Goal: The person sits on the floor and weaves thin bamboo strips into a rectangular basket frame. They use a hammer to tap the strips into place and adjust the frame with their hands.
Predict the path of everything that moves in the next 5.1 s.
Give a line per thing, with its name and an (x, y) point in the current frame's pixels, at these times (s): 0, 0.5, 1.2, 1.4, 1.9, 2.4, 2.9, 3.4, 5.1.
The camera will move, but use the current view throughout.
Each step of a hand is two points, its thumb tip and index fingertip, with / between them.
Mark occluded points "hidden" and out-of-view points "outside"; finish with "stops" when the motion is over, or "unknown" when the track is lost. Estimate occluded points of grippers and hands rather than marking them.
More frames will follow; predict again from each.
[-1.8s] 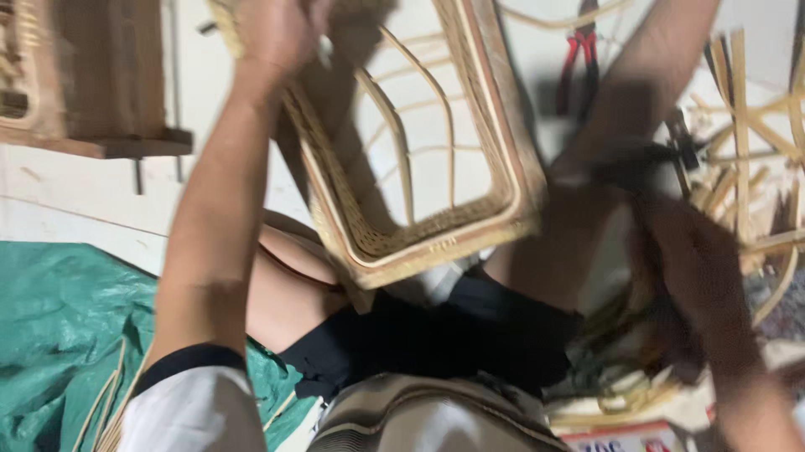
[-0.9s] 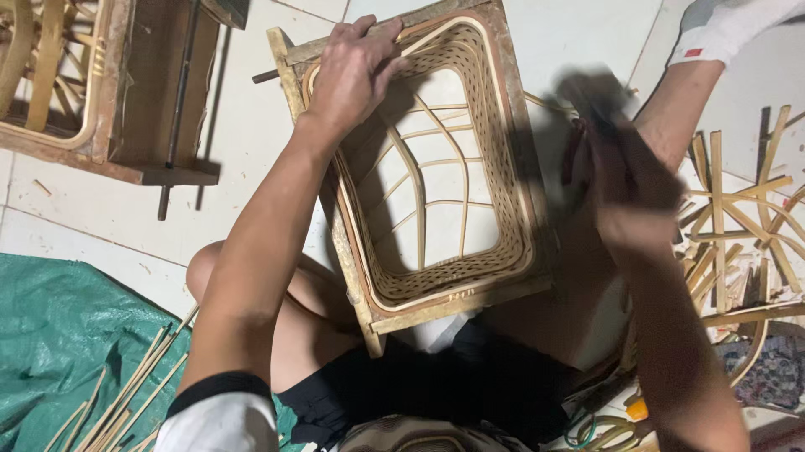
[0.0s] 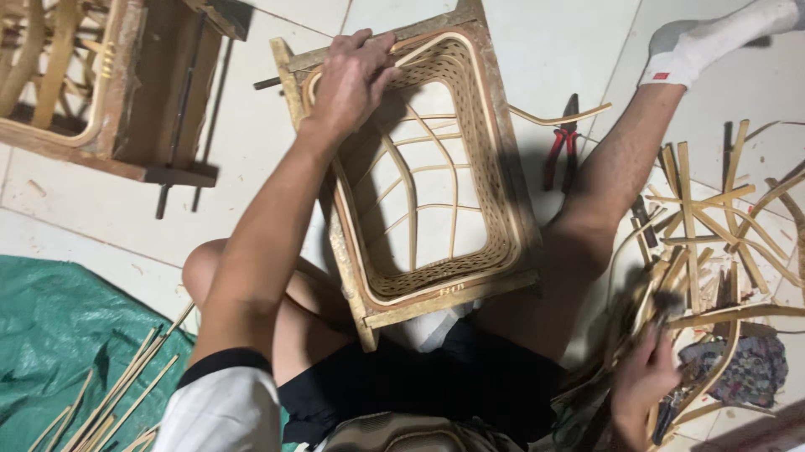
woven basket in wooden frame: (413, 176) (414, 169) (425, 190) (427, 188) (428, 189) (440, 200) (443, 190) (441, 185) (418, 167)
hammer: (657, 345) (580, 337) hidden hidden hidden hidden hidden hidden hidden
left hand: (396, 74)/(390, 62) (390, 68)/(389, 46) (409, 90)/(405, 75) (408, 95)/(399, 92) (405, 95)/(400, 90) (411, 100)/(397, 66) (416, 89)/(413, 58) (414, 78)/(410, 56) (377, 49)/(371, 49)
right hand: (651, 329)/(651, 324) (588, 326)/(595, 316) (337, 200)/(347, 192) (339, 198)/(346, 191) (346, 199)/(348, 193) (441, 154)/(428, 151) (522, 156)/(491, 138) (510, 155)/(482, 138) unknown

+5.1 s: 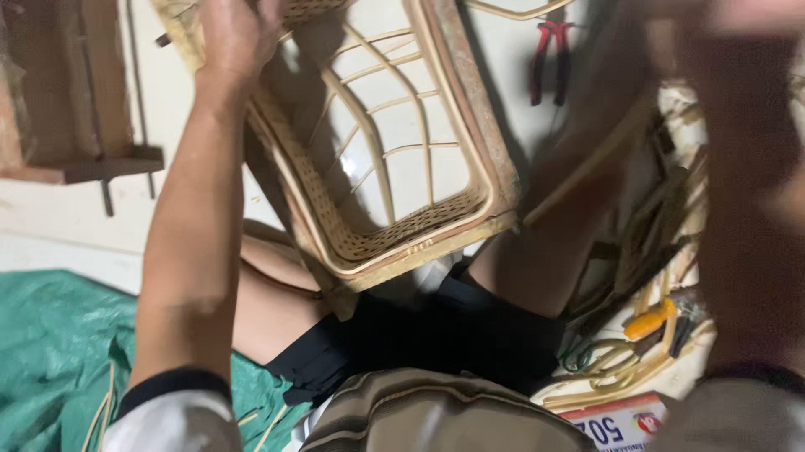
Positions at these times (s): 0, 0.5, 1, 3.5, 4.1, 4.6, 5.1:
woven basket in wooden frame: (365, 119) (330, 115) (298, 111) hidden (375, 135) (373, 132) (372, 129)
wide bent bamboo strip: hidden hidden (646, 190) (459, 112) (435, 111) (435, 82) (444, 105)

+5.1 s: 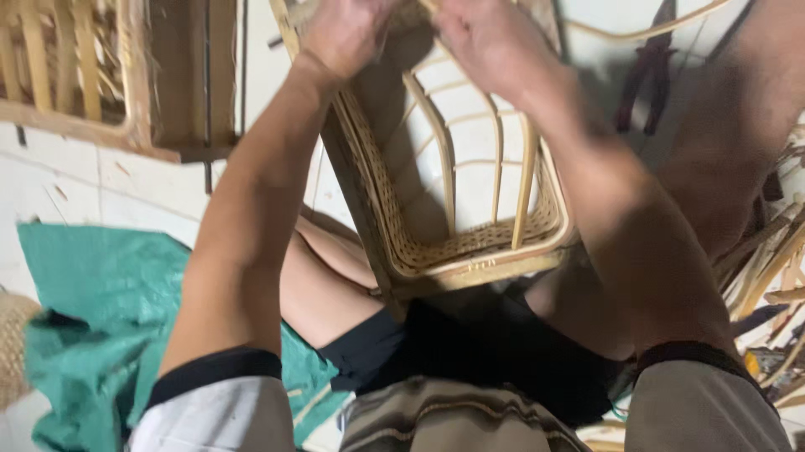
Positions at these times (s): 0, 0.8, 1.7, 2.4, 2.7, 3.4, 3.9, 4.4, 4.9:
woven basket in wooden frame: (440, 132) (446, 134) (435, 142) (457, 115) (458, 104) (456, 110) (476, 112) (481, 106) (440, 101)
hammer: hidden hidden hidden hidden hidden hidden (424, 208) (366, 190) (312, 140)
wide bent bamboo strip: (526, 119) (516, 84) (518, 107) (478, 20) stops
left hand: (376, 28)/outside (392, 41)/outside (491, 94)/(490, 55) (354, 32)/(310, 30) (316, 68)/(278, 71) (339, 126)/(303, 133) (345, 125)/(301, 123) (338, 127)/(307, 129) (320, 112)/(246, 93)
right hand: (439, 22)/(437, 8) (530, 91)/(538, 44) (538, 188)/(591, 131) (655, 188)/(669, 159) (711, 97)/(727, 77) (665, 319)/(677, 313) (443, 166)/(402, 182) (367, 130)/(346, 156) (288, 136)/(280, 105)

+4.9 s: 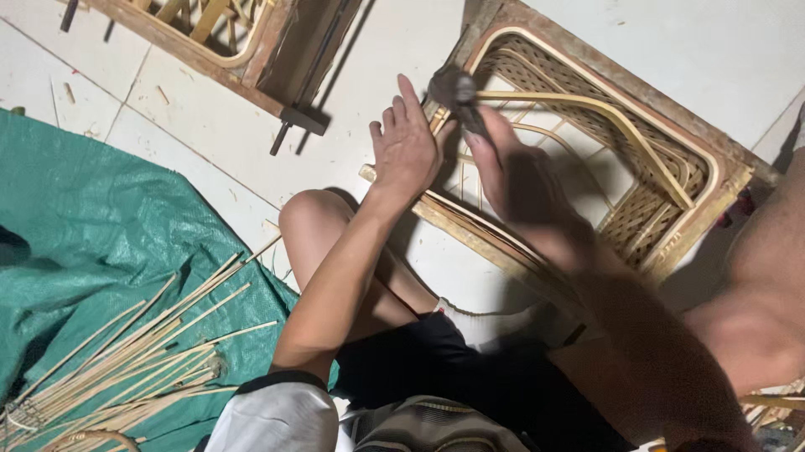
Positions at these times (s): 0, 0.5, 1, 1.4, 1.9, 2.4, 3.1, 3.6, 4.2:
woven basket in wooden frame: (572, 163) (566, 155) (562, 165) (556, 160) (584, 164) (576, 172) (571, 179) (538, 194) (534, 195)
hammer: (491, 151) (542, 75) (593, 59) (579, 58) (459, 206) (463, 204) (602, 308) (681, 335) (645, 343)
left hand: (452, 124)/(395, 76) (454, 121)/(409, 88) (453, 107)/(426, 99) (457, 110)/(425, 93) (479, 132)/(444, 113) (481, 138)/(436, 113) (517, 210)/(509, 168) (486, 303)/(479, 259) (492, 307)/(476, 264)
right hand: (475, 137)/(473, 108) (537, 67)/(528, 45) (576, 23)/(557, 16) (572, 33)/(556, 30) (441, 208)/(440, 170) (446, 197)/(450, 163) (598, 307)/(601, 291) (684, 302)/(658, 299) (649, 344)/(643, 318)

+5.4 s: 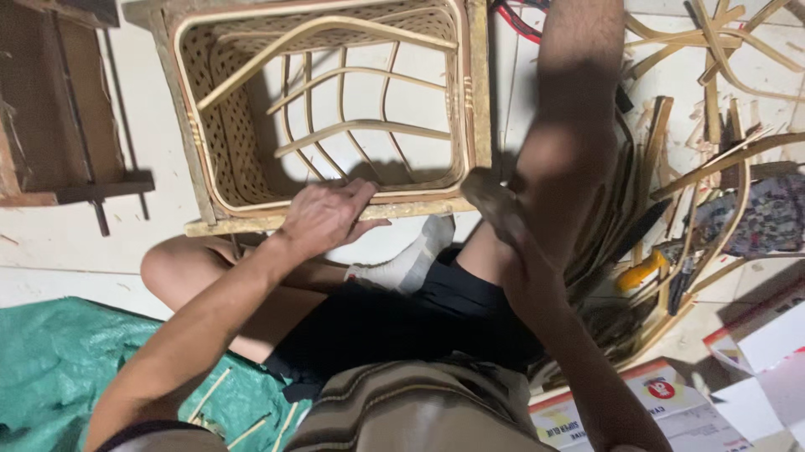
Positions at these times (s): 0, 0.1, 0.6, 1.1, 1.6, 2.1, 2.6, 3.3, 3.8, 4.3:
woven basket in wooden frame: (327, 107) (326, 103) (325, 105) (340, 111) (358, 111) (362, 112) (353, 103) (352, 102) (369, 107) (345, 103)
hammer: (518, 239) (514, 226) (656, 249) hidden hidden hidden hidden hidden hidden hidden
left hand: (386, 225)/(361, 197) (387, 225)/(363, 196) (396, 211)/(388, 171) (371, 17)/outside (331, 33)/outside (330, 31)/outside (325, 21)/outside (291, 6)/outside (254, 17)/(264, 20) outside
right hand: (520, 232)/(525, 201) (511, 232)/(512, 203) (639, 243)/(621, 250) (551, 273)/(564, 258) (581, 200)/(596, 185) outside/(352, 17) outside/(360, 17) outside/(359, 13) (364, 4)/(365, 19) (357, 10)/(351, 10)

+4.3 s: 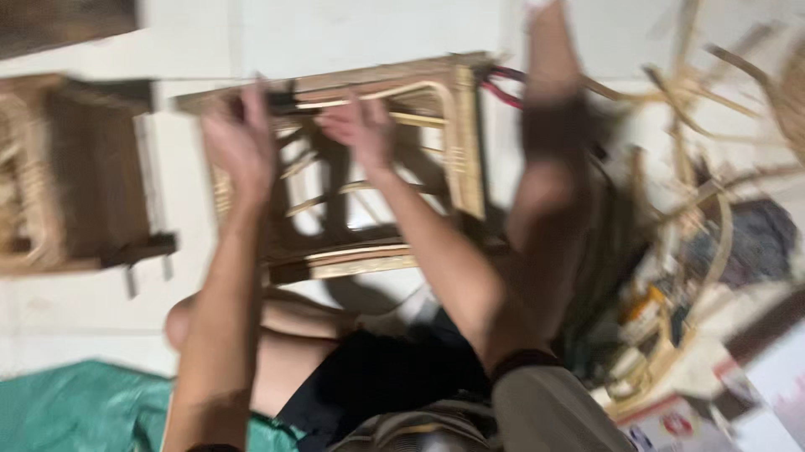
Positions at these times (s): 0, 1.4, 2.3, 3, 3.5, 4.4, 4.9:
woven basket in wooden frame: (346, 169) (337, 173) (332, 187) (351, 177) (358, 168) (345, 185) (326, 186)
narrow bent bamboo strip: hidden hidden (316, 155) (335, 164) (342, 152) stops
left hand: (249, 80)/(252, 84) (368, 108)/(315, 58) (229, 219)/(205, 218) (240, 222)/(213, 193) (240, 221)/(226, 191) (397, 291)/(378, 254) (419, 282)/(409, 238)

